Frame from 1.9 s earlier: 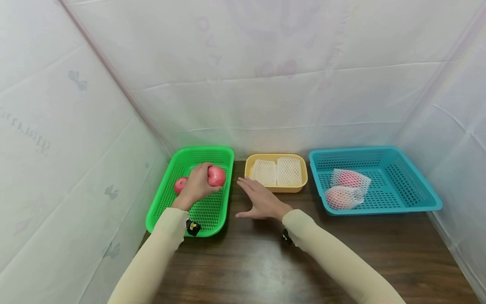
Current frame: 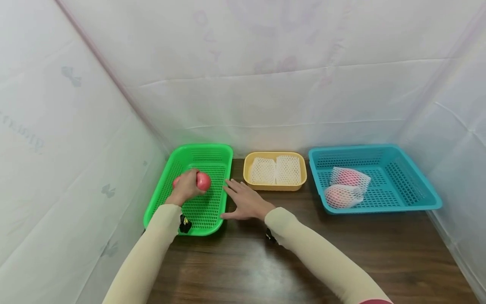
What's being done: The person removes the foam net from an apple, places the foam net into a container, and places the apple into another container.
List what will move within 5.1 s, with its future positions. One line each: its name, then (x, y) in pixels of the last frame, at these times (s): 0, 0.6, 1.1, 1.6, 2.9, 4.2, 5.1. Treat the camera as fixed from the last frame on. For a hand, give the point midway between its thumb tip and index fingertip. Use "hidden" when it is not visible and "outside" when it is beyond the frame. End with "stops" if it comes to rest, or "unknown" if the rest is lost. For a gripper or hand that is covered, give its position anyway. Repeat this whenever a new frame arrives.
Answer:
left hand: (196, 182) (198, 184) (198, 186) (199, 187) (199, 184) (210, 165) (229, 163)

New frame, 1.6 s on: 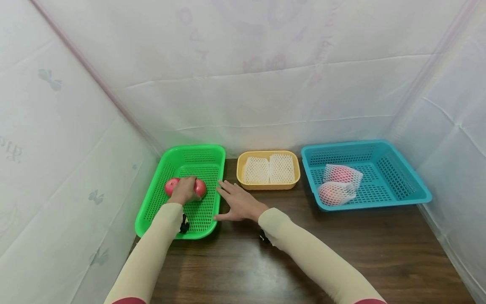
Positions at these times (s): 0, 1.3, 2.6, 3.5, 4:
left hand: (192, 189) (192, 186) (203, 166) (222, 164) unknown

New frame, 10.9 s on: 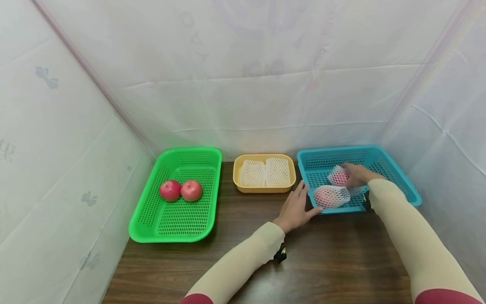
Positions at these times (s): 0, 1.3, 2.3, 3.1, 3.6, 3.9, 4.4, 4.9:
red apple: (342, 177) (342, 178) (344, 172) (344, 168) (341, 167) (340, 167) (333, 169) (325, 172)
white foam net: (339, 177) (340, 178) (342, 172) (342, 168) (339, 167) (337, 167) (330, 169) (323, 172)
right hand: (336, 176) (337, 179) (338, 173) (338, 168) (335, 168) (333, 168) (325, 170) (316, 173)

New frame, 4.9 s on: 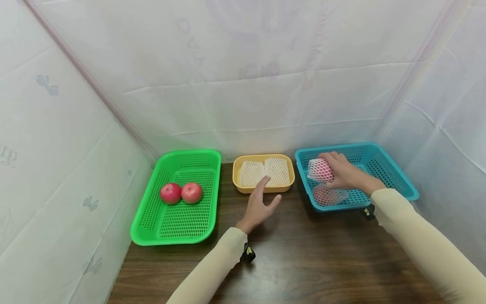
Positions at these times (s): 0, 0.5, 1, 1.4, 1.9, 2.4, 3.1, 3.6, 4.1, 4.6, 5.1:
red apple: (323, 171) (312, 174) (297, 178) (286, 181) (275, 186) (267, 193) (263, 197) (262, 203) (262, 206) stops
white foam net: (321, 171) (309, 174) (295, 178) (284, 181) (273, 186) (266, 193) (262, 197) (260, 203) stops
left hand: (270, 186) (262, 188) (256, 190) (253, 190) (249, 191) (248, 192) (246, 195) (244, 196) (242, 198) stops
right hand: (315, 172) (303, 175) (289, 178) (279, 181) (269, 186) (261, 193) (257, 198) (255, 203) (255, 206) stops

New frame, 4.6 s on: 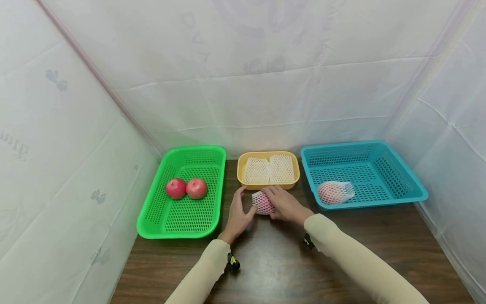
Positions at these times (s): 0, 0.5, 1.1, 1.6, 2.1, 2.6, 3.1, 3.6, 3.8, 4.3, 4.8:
left hand: (245, 195) (244, 196) (244, 197) (241, 196) (241, 199) (240, 201) (245, 201) (252, 200) stops
right hand: (259, 203) (258, 203) (258, 202) (260, 201) (264, 200) (270, 201) (276, 202) (281, 202) (282, 203) (282, 203) (277, 204)

